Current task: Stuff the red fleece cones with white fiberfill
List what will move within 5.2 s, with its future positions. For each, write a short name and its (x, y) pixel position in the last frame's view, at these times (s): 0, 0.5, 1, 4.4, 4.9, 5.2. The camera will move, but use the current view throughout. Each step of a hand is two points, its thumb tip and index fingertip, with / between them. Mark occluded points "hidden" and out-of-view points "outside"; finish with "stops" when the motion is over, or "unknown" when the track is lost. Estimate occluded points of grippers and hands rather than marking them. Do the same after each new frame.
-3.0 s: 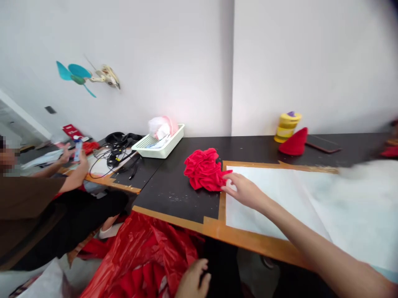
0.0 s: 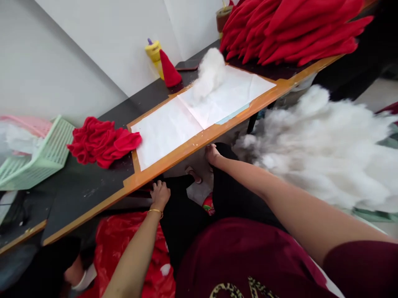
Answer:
red fleece cone: (127, 143) (127, 143) (127, 143) (121, 143) (137, 141) (154, 137)
left hand: (170, 189)/(167, 184) (175, 199)/(176, 197) (171, 192)/(170, 192) (107, 153)/(110, 145) (123, 138)/(127, 136) (146, 138)/(154, 135)
right hand: (200, 151)/(200, 154) (200, 170)/(200, 169) unknown

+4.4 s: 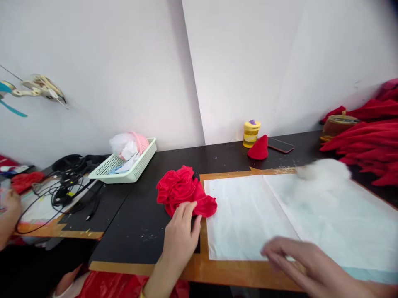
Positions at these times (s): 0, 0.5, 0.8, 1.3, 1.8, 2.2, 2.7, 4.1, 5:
red fleece cone: (204, 205) (220, 212) (237, 215) (251, 207) (248, 206) (248, 206) (248, 206) (236, 197) (256, 211)
large clump of white fiberfill: (320, 183) (320, 183) (320, 183) (300, 196) (308, 207) (304, 223) stops
small tuft of white fiberfill: hidden hidden hidden hidden hidden (322, 202) (287, 210) (251, 223) hidden
left hand: (195, 216)/(197, 206) (212, 205)/(216, 204) (231, 213)/(238, 213) (253, 207)/(252, 192) (304, 205)/(311, 194) (325, 212)/(316, 210) (289, 203)/(282, 202) (247, 204)/(251, 203) (259, 229)/(263, 217)
right hand: (265, 258)/(267, 273) (232, 202)/(227, 200) (286, 197)/(279, 179) (310, 190)/(300, 190) unknown

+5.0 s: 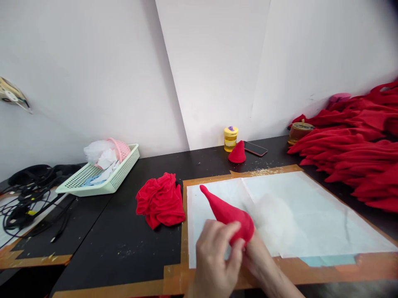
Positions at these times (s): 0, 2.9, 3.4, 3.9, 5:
red fleece cone: (230, 216) (229, 242) (232, 245) (219, 229) (218, 203)
large clump of white fiberfill: (274, 222) (274, 222) (274, 222) (274, 222) (269, 203)
left hand: (232, 233)/(235, 221) (217, 208)/(217, 207) (226, 220)/(226, 219) (206, 205)/(211, 209) (257, 211)/(257, 207)

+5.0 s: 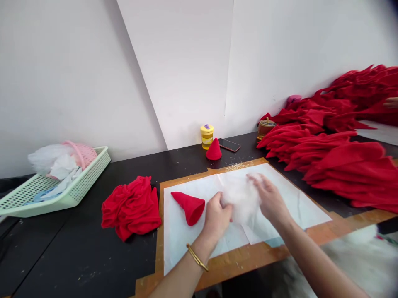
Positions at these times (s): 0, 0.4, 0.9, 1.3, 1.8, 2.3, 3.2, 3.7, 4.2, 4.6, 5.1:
red fleece cone: (190, 206) (190, 206) (190, 206) (190, 206) (190, 206) (190, 206) (188, 198) (200, 197) (196, 202) (209, 201) (213, 195)
large clump of white fiberfill: (240, 197) (236, 197) (235, 192) (246, 202) (229, 191) (238, 200) (227, 219) (204, 221) (214, 224) (222, 217) (217, 220)
left hand: (230, 206)/(230, 202) (228, 198)/(227, 202) (221, 197)/(218, 202) (238, 214)/(228, 191) (222, 198)/(223, 193) unknown
right hand: (251, 176)/(247, 177) (245, 199)/(245, 170) (251, 189)/(243, 185) (257, 208)/(248, 186) (258, 185)/(255, 181) (253, 196)/(248, 181) (239, 220)/(229, 215) (211, 216)/(206, 217) (216, 213)/(209, 209) (216, 205)/(216, 212) (218, 203)/(215, 205)

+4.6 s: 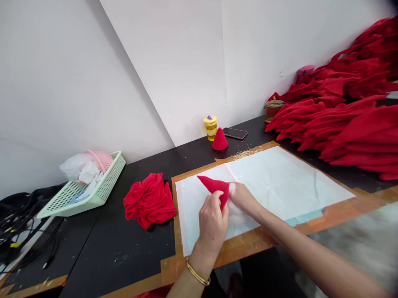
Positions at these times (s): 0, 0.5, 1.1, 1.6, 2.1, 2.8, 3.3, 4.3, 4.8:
red fleece cone: (216, 188) (219, 182) (224, 175) (221, 178) (200, 183) (213, 188) (206, 190) (197, 201) (194, 199)
large clump of white fiberfill: (233, 203) (227, 205) (230, 203) (229, 205) (227, 212) (223, 224) (217, 205) (210, 194) (207, 189)
left hand: (222, 202)/(225, 194) (209, 197)/(213, 195) (219, 203)/(223, 207) (218, 201)/(212, 183) (209, 201)/(209, 197) (217, 191)/(205, 180) (212, 190)/(206, 184) (204, 200)/(201, 186) (217, 196)/(220, 196)
right hand: (226, 192)/(226, 198) (226, 190)/(223, 192) (225, 184)/(232, 190) (224, 197)/(227, 199) unknown

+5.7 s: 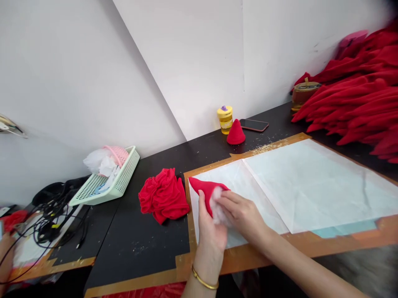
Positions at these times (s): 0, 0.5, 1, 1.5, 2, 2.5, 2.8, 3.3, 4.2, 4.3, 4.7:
red fleece cone: (206, 191) (207, 192) (217, 183) (220, 193) (222, 196) (216, 188) (219, 187) (219, 189) (219, 202) (220, 201) (211, 198)
large clump of white fiberfill: (220, 206) (224, 210) (222, 207) (226, 212) (226, 214) (225, 214) (230, 214) (232, 223) (235, 242) (241, 240) (231, 228)
left hand: (205, 189)/(217, 190) (213, 193)/(218, 191) (220, 193)/(210, 187) (220, 205)/(216, 193) (220, 204)/(219, 195) (218, 201)/(214, 193) (217, 205)/(213, 195) (228, 200)/(208, 181) (226, 202)/(212, 182) (229, 201)/(217, 188) (220, 199)/(213, 186)
right hand: (222, 202)/(214, 205) (232, 196)/(226, 189) (229, 190)/(228, 192) (234, 192)/(229, 188) (236, 194)/(237, 201) (231, 210)/(227, 215) (238, 211)/(230, 197) (231, 212)/(218, 203) (229, 222)/(225, 230) (229, 223)/(222, 230) (240, 216)/(225, 205)

